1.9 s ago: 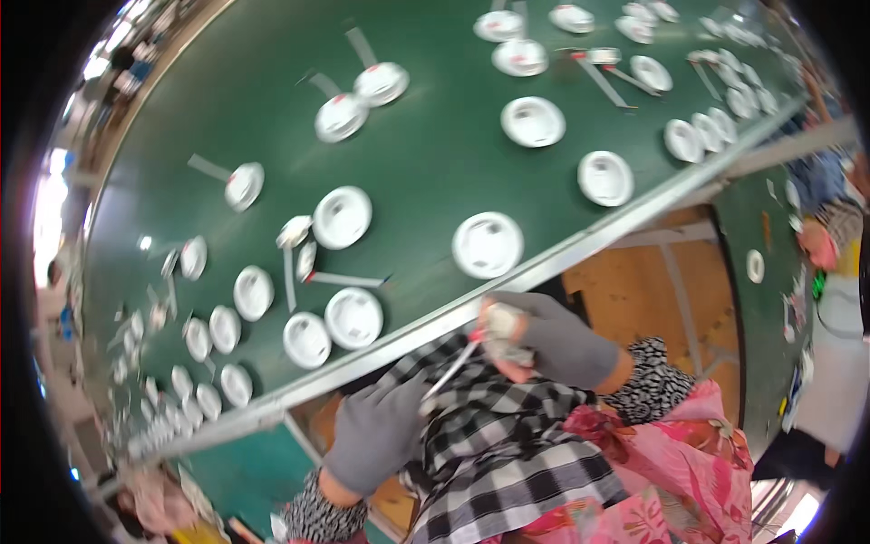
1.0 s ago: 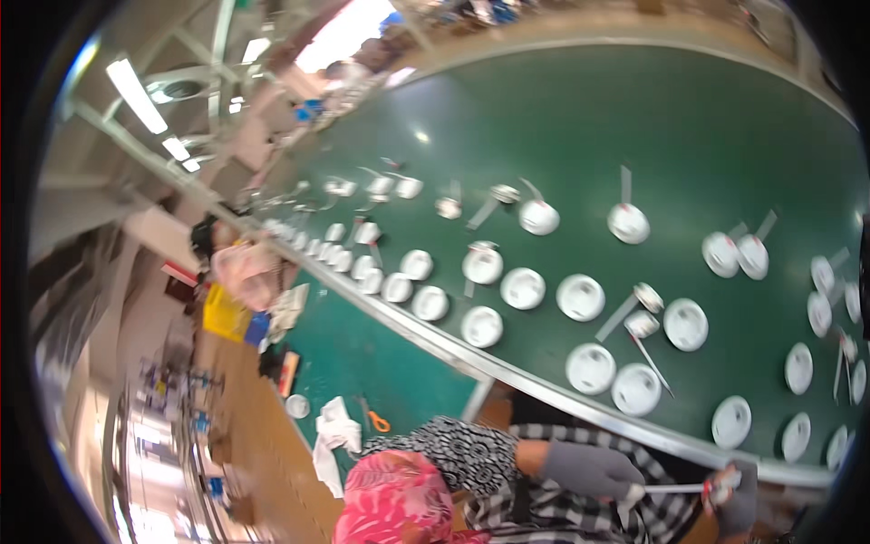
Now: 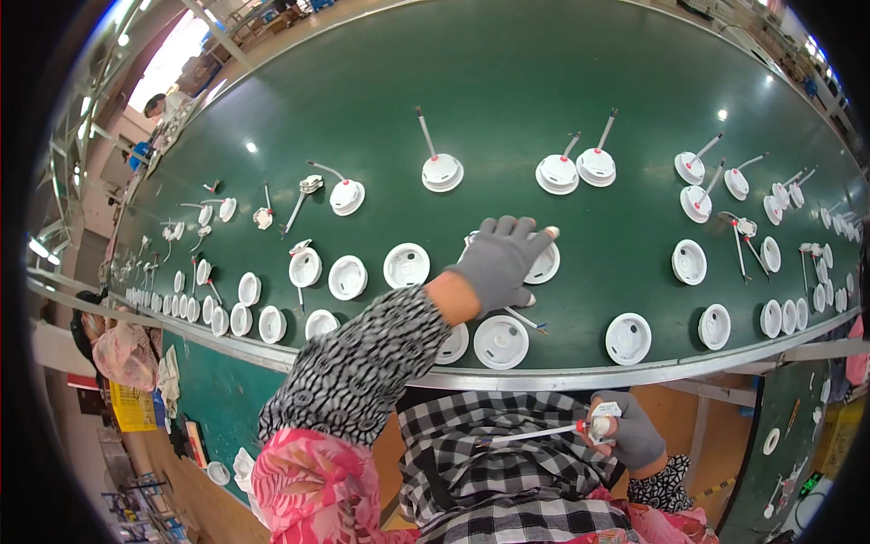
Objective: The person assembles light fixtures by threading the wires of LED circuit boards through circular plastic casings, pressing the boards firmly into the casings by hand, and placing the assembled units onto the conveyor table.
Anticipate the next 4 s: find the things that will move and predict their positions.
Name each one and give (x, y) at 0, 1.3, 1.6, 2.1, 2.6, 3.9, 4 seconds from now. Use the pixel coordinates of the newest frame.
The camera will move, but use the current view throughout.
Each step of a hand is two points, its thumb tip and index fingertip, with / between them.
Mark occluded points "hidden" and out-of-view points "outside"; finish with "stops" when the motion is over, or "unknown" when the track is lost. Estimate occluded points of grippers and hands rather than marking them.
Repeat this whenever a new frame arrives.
LED circuit board with white wire: (601, 423) (587, 398) (562, 416) (565, 422) (540, 422) (547, 425) (550, 421)
round white plastic casing: (540, 261) (243, 405) stops
round white plastic casing: (322, 325) (322, 325) (322, 325) (310, 338) (260, 425) stops
round white plastic casing: (304, 267) (304, 267) (304, 267) (304, 267) (304, 267) (294, 306) (283, 315)
left hand: (534, 288)/(555, 232) (279, 454)/(261, 449) (255, 407)/(231, 395) (331, 347)/(303, 318) (359, 317)/(330, 269) (313, 308)/(268, 284) (304, 320)/(260, 298)
right hand: (597, 422)/(593, 428) (573, 403)/(564, 391) (555, 415)/(557, 417) (561, 418)/(566, 423) (536, 420)/(532, 429) (537, 418)/(542, 423) (542, 416)/(546, 420)

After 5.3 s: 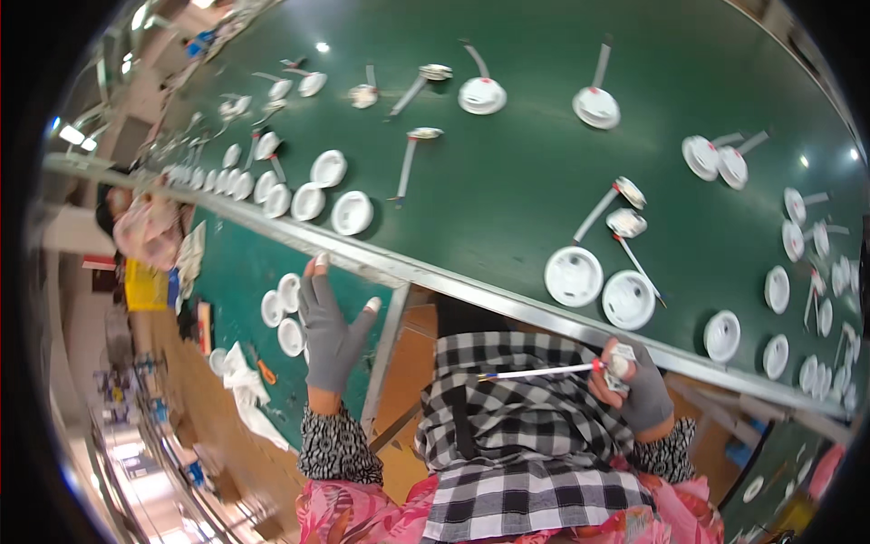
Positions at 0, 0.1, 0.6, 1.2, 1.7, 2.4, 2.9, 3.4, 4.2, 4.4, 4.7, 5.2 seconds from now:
LED circuit board with white wire: (617, 366) (622, 371) (637, 385) (656, 379) (706, 350) (666, 351) (704, 416) (650, 429) (571, 367) (568, 361) (558, 355) (542, 354)
round white plastic casing: (574, 276) (574, 276) (574, 276) (574, 276) (575, 276) (607, 388) (551, 337) (544, 342) (549, 354) (548, 354) (541, 351) (545, 346)
left hand: (372, 302)/(340, 261) (447, 314)/(433, 261) (547, 374)/(540, 385) (534, 359)/(547, 348) (561, 259)/(558, 245) (600, 431)/(618, 344) (568, 378)/(547, 300) (560, 372)/(537, 306) (551, 380)/(543, 317) (552, 380)/(545, 318) (547, 380)/(536, 314) (543, 368)/(530, 311)
right hand: (617, 362)/(606, 369) (618, 367)/(607, 375) (625, 394)/(619, 381) (662, 370)/(641, 376) (718, 348)/(704, 338) (668, 350)/(658, 325) (693, 419)/(680, 420) (629, 438)/(633, 421) (582, 387)/(581, 368) (581, 380)/(577, 356) (576, 375)/(568, 345) (550, 384)/(596, 309)

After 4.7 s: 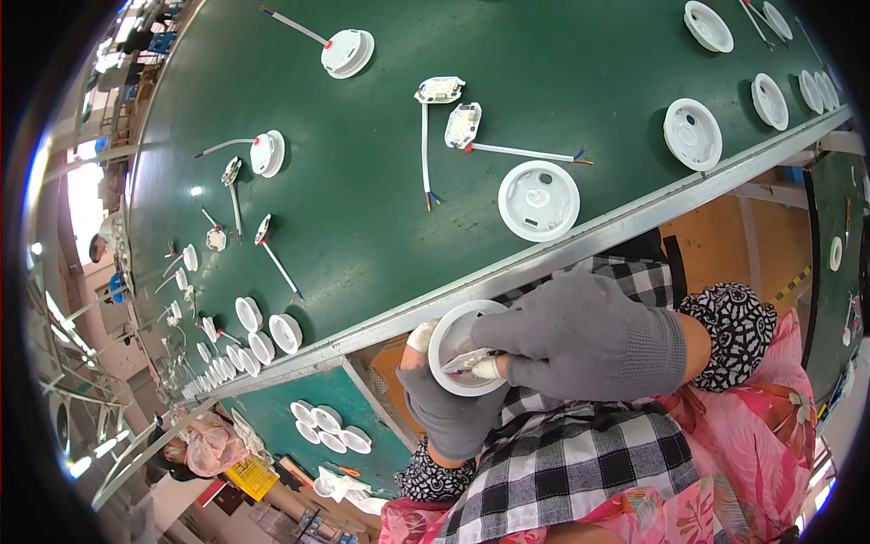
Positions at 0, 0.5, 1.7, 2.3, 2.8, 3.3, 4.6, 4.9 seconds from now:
LED circuit board with white wire: (469, 360) (473, 350) (485, 367) hidden hidden (559, 378) (528, 393) (527, 392)
round white plastic casing: (472, 347) (468, 342) (482, 359) (540, 405) (575, 416) (552, 380) (528, 392) (527, 391)
left hand: (514, 356)/(427, 326) (491, 357)/(421, 326) (473, 383)/(460, 346) (521, 424)/(525, 404) (550, 439)/(554, 424) (556, 429)/(533, 362) (548, 429)/(517, 352) (547, 431)/(519, 352)
right hand: (507, 362)/(475, 337) (496, 382)/(475, 272) (495, 409)/(489, 301) (556, 431)/(510, 368) (575, 451)/(558, 408) (531, 416)/(542, 357) (569, 414)/(548, 409) (568, 415)/(546, 410)

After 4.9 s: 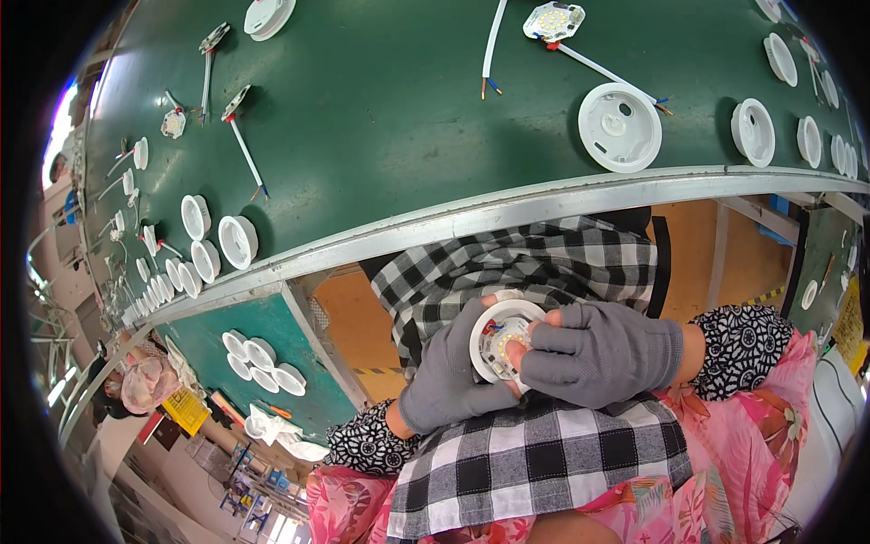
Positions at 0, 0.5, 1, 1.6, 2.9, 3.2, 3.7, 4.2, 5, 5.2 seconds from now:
LED circuit board with white wire: (508, 344) (529, 378) (530, 373) (525, 367) (529, 352) (529, 351) (531, 359) (527, 357) (517, 345) (524, 348)
round white plastic casing: (510, 343) (526, 372) (530, 370) (527, 367) (530, 352) (531, 352) (534, 359) (528, 357) (520, 345) (520, 346)
left hand: (527, 393)/(503, 296) (532, 413)/(534, 318) (535, 408)/(544, 321) (535, 397)/(541, 323) (530, 374)/(530, 308) (530, 372)/(532, 307) (535, 376)/(548, 317) (531, 385)/(537, 316) (499, 367)/(497, 330) (495, 361)/(509, 337)
right hand: (554, 377)/(531, 369) (563, 397)/(504, 350) (540, 370)/(535, 346) (540, 362)/(529, 342) (542, 345)/(531, 338) (539, 350)/(525, 330) (543, 356)/(535, 338) (532, 353)/(538, 346) (545, 350)/(536, 351) (539, 350)/(542, 356)

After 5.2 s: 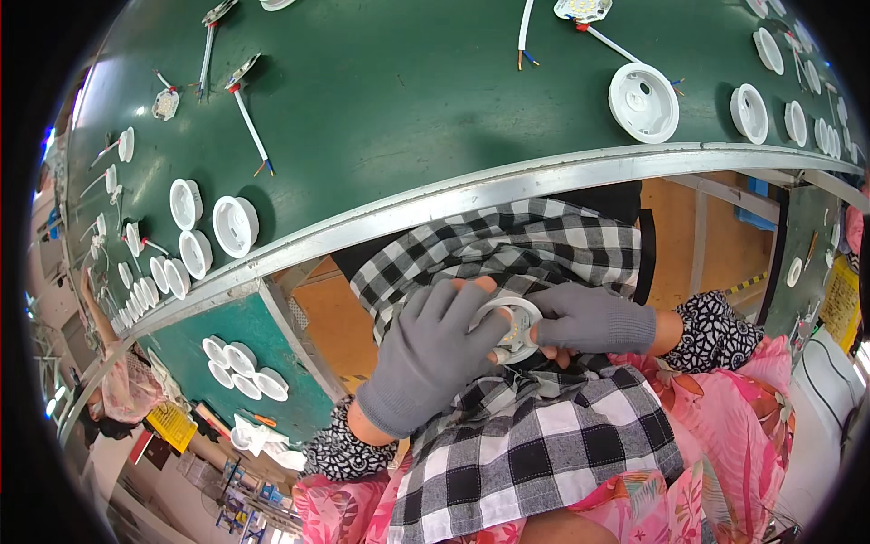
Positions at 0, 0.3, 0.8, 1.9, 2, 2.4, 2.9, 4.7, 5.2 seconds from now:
left hand: (484, 345)/(498, 317) (482, 349)/(489, 323) (497, 356)/(488, 319) (512, 349)/(505, 279) (511, 349)/(503, 279) (513, 336)/(500, 277) (516, 329)/(492, 276) (504, 343)/(507, 296) (517, 340)/(503, 291)
right hand: (529, 332)/(532, 341) (526, 330)/(539, 343) (534, 331)/(546, 346) (527, 320)/(551, 343) (527, 319)/(545, 341) (519, 318)/(519, 316) (518, 313)/(525, 329) (513, 327)/(515, 316) (508, 322)/(512, 306)

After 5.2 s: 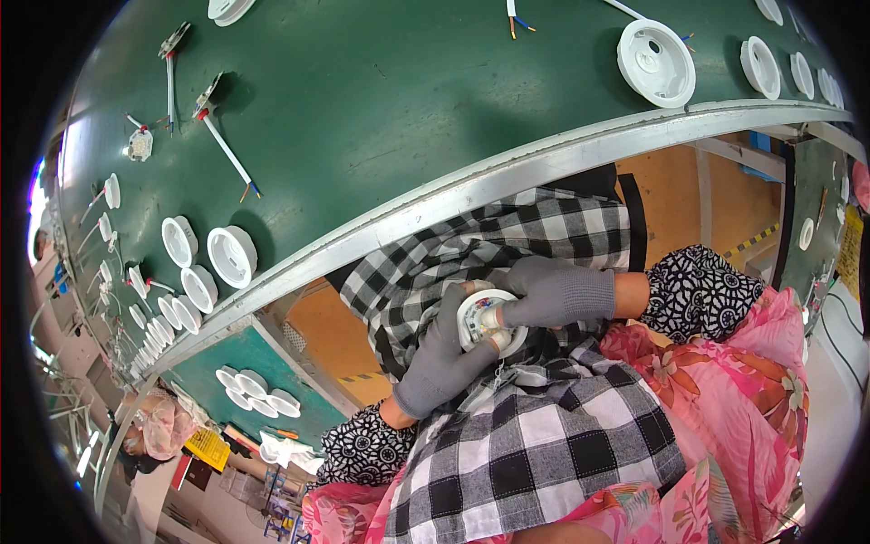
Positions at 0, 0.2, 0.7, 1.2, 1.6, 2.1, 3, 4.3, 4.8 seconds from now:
LED circuit board with white wire: (489, 322) (487, 322) (491, 313) (486, 306) (483, 315) (463, 287) (491, 313) (502, 322) (499, 312)
round white plastic casing: (492, 324) (491, 323) (494, 315) (489, 307) (485, 316) (463, 289) (493, 311) (505, 325) (501, 314)
left hand: (502, 338)/(484, 288) (503, 334)/(483, 288) (499, 326)/(484, 278) (494, 316)/(482, 272) (483, 328)/(481, 276) (460, 293)/(454, 260) (475, 300)/(476, 280) (520, 339)/(503, 288) (519, 332)/(501, 273)
right hand: (491, 321)/(500, 301) (495, 317)/(504, 309) (496, 311)/(497, 301) (494, 298)/(495, 293) (495, 300)/(508, 315) (498, 296)/(492, 281) (503, 310)/(499, 281) (513, 311)/(502, 304) (511, 306)/(506, 302)

